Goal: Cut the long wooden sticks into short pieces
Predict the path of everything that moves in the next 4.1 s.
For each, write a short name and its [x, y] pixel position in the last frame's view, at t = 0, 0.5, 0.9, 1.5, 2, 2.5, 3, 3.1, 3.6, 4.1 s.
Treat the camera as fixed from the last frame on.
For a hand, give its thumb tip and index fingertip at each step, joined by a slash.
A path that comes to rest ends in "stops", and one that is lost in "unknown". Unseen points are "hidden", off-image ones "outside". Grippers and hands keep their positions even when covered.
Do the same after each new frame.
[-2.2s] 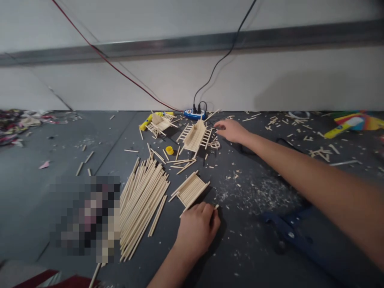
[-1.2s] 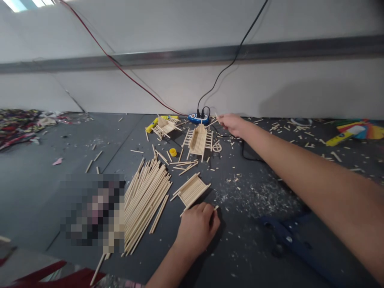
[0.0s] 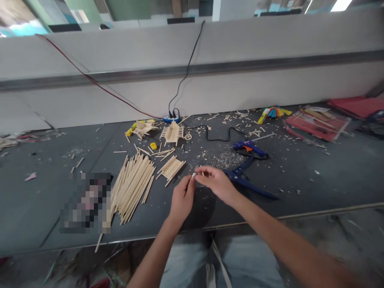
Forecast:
short wooden stick: [202, 174] [204, 184] [203, 187] stops
tiny wooden stick piece: [194, 174] hidden hidden hidden hidden [200, 197] hidden hidden hidden hidden
left hand: [194, 180]/[197, 180] [200, 197]/[204, 195] [198, 202]/[204, 192] [200, 201]/[203, 193] [201, 203]/[204, 196] stops
right hand: [197, 178]/[195, 171] [202, 191]/[200, 191] [201, 196]/[198, 196] stops

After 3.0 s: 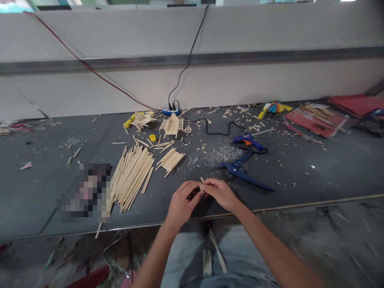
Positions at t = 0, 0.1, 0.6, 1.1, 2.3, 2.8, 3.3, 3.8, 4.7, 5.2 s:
short wooden stick: [202, 181] [202, 181] [201, 181] [201, 181] [194, 167] stops
left hand: [200, 192]/[203, 186] [200, 192]/[203, 187] [200, 193]/[203, 185] [200, 193]/[204, 186] [195, 188]/[197, 183] [192, 184]/[191, 175] [198, 189]/[200, 189] [197, 192]/[200, 192] [187, 184]/[189, 178] [188, 184]/[189, 178]
right hand: [202, 187]/[201, 189] [202, 187]/[201, 189] [202, 187]/[199, 189] [201, 187]/[198, 189] [195, 183]/[196, 185] [199, 182]/[197, 181] [200, 188]/[198, 186] [201, 189]/[198, 191] [198, 177]/[195, 177] [195, 169]/[192, 169]

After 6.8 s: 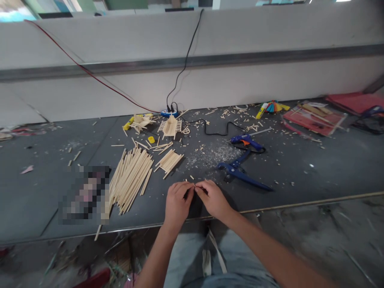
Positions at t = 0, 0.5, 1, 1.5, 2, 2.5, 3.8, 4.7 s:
left hand: [193, 189]/[194, 186] [193, 191]/[196, 187] [193, 189]/[194, 188] [192, 190]/[193, 189] [192, 190]/[193, 190] [191, 192]/[192, 194] [192, 190]/[191, 178] [192, 196]/[196, 180]
right hand: [197, 189]/[194, 189] [198, 189]/[193, 190] [196, 189]/[194, 190] [196, 190]/[194, 189] [196, 190]/[193, 190] [195, 192]/[192, 192] [202, 187]/[198, 183] [199, 180]/[197, 184]

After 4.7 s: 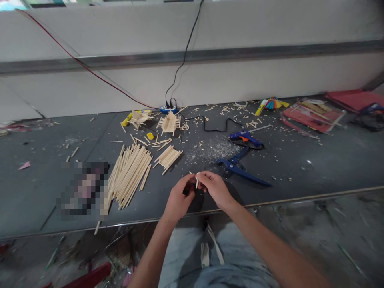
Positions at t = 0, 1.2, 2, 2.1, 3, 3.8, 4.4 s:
short wooden stick: [197, 182] [188, 182] [186, 180] [186, 179] [187, 181] [191, 180] [194, 178]
left hand: [191, 191]/[195, 176] [190, 184]/[193, 180] [187, 183]/[189, 182] [188, 184]/[191, 182] [188, 185]/[192, 186] [191, 185]/[194, 182] [194, 187]/[193, 185]
right hand: [198, 176]/[195, 180] [192, 181]/[192, 182] [188, 184]/[187, 182] [189, 182]/[188, 183] [190, 183]/[188, 185] [192, 184]/[190, 182] [195, 181]/[194, 181]

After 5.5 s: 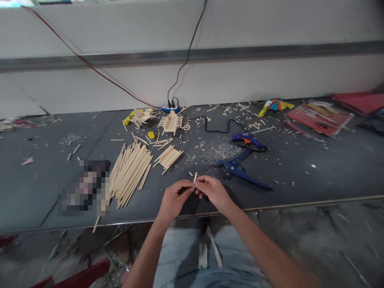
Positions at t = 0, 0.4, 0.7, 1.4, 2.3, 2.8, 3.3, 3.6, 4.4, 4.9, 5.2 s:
left hand: [193, 189]/[194, 186] [192, 189]/[194, 186] [192, 190]/[195, 186] [196, 186]/[199, 182] [197, 187]/[199, 183] [195, 187]/[196, 185] [194, 189]/[195, 186] [194, 189]/[194, 187] [196, 184]/[198, 180] [196, 185]/[199, 181] [195, 186]/[193, 176]

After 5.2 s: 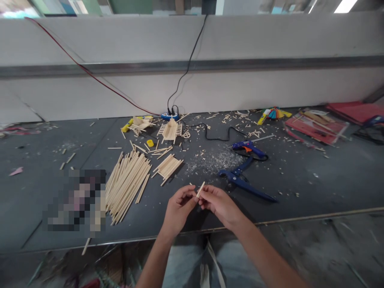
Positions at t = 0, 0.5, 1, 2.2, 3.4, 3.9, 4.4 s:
left hand: [197, 199]/[196, 188] [195, 198]/[195, 189] [192, 196]/[194, 194] [197, 199]/[199, 195] stops

